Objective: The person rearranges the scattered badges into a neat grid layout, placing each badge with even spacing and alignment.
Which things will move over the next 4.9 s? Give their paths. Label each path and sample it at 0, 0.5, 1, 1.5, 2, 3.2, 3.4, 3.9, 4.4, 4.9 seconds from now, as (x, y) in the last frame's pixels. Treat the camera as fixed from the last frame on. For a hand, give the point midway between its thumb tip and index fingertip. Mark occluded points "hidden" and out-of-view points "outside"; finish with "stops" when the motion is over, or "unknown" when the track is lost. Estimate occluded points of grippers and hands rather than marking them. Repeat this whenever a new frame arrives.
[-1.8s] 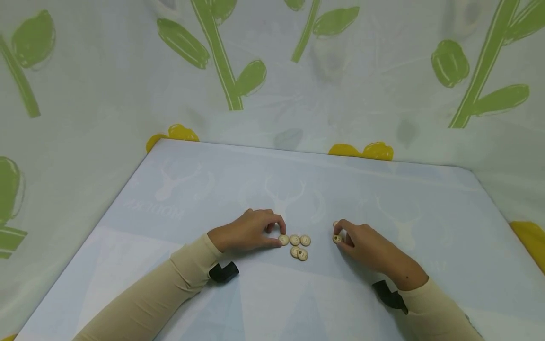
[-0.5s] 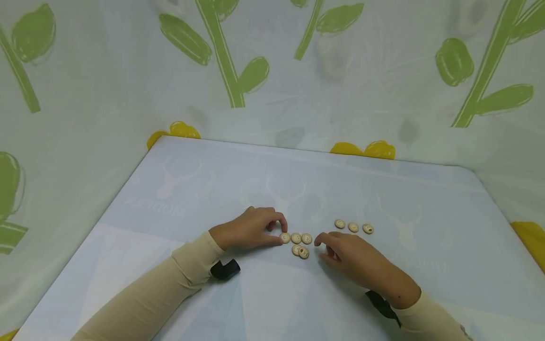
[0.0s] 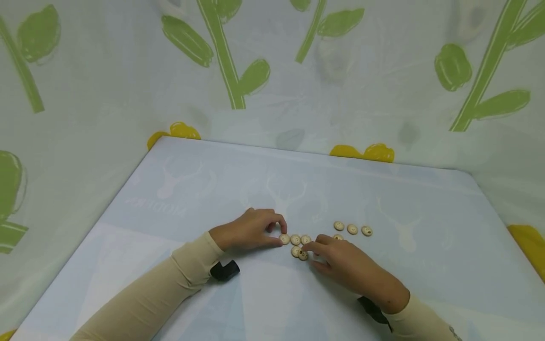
round wooden badge with dark mark: (303, 255) (303, 255) (303, 257) (305, 258) (310, 260) (336, 246) (340, 243) (348, 241) (351, 242) (352, 242)
right hand: (305, 260) (299, 263) (300, 263) (303, 263) (311, 261) (336, 248) (339, 246) (347, 246) (350, 246) (353, 246)

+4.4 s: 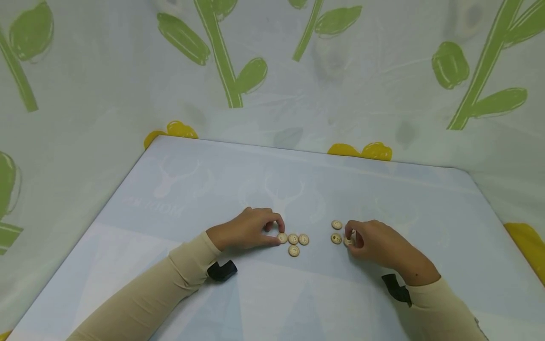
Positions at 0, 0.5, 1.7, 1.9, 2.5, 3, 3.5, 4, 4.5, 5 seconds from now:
right hand: (348, 245) (350, 245) (345, 239) (341, 239) (316, 239) (304, 240) (302, 244) stops

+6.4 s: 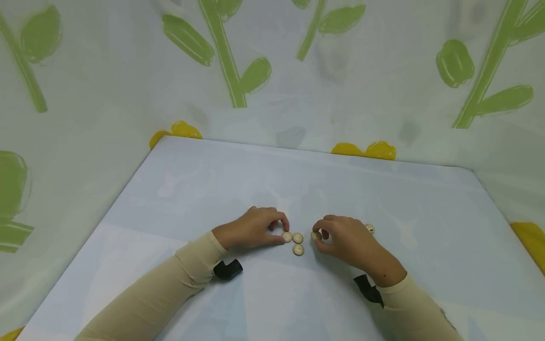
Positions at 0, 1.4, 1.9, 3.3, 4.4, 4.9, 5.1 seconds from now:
round wooden badge: (315, 236) (351, 242) (364, 243) (370, 243) hidden hidden (369, 243)
right hand: (314, 241) (349, 249) (361, 247) (367, 248) (334, 246) (313, 244) (307, 244)

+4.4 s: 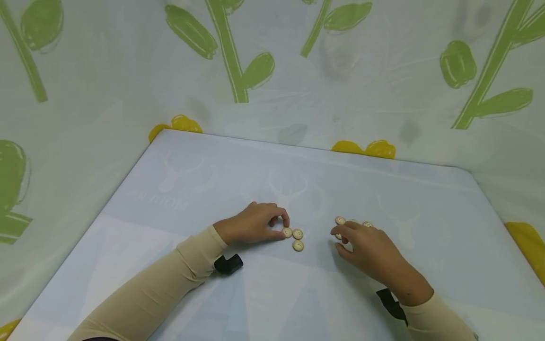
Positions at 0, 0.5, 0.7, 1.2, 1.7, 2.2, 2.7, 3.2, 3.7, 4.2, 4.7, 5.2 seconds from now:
round wooden badge: (298, 245) (298, 245) (298, 245) (298, 245) (298, 246) (298, 246) (299, 247) (300, 249) (300, 251) (302, 251) (304, 252) (314, 243)
right hand: (334, 243) (314, 241) (308, 241) (298, 246) (297, 254) (297, 253) (298, 253) (298, 254) (298, 254) (300, 255) (303, 255) (313, 245)

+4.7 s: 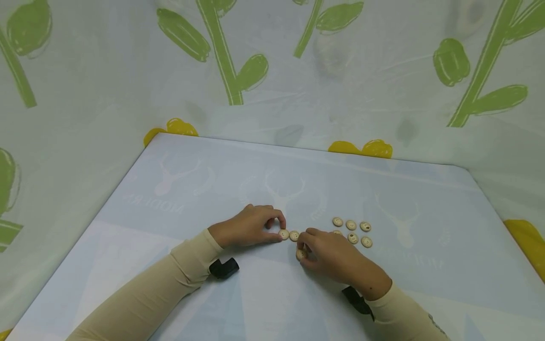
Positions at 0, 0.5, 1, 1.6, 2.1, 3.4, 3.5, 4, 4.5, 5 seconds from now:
round wooden badge: (301, 254) (311, 244) (320, 233) (331, 222) (340, 216) (360, 209) (362, 209) (364, 211) stops
right hand: (300, 257) (310, 247) (319, 237) (330, 226) (339, 221) (359, 213) stops

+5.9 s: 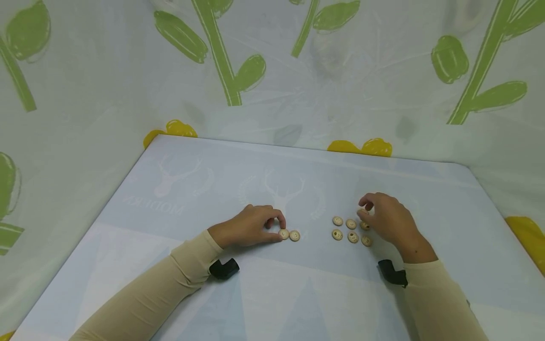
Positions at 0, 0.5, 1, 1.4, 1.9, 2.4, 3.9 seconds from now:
right hand: (358, 213) (351, 212) (338, 214) (327, 219) (318, 226) (306, 237) (292, 244)

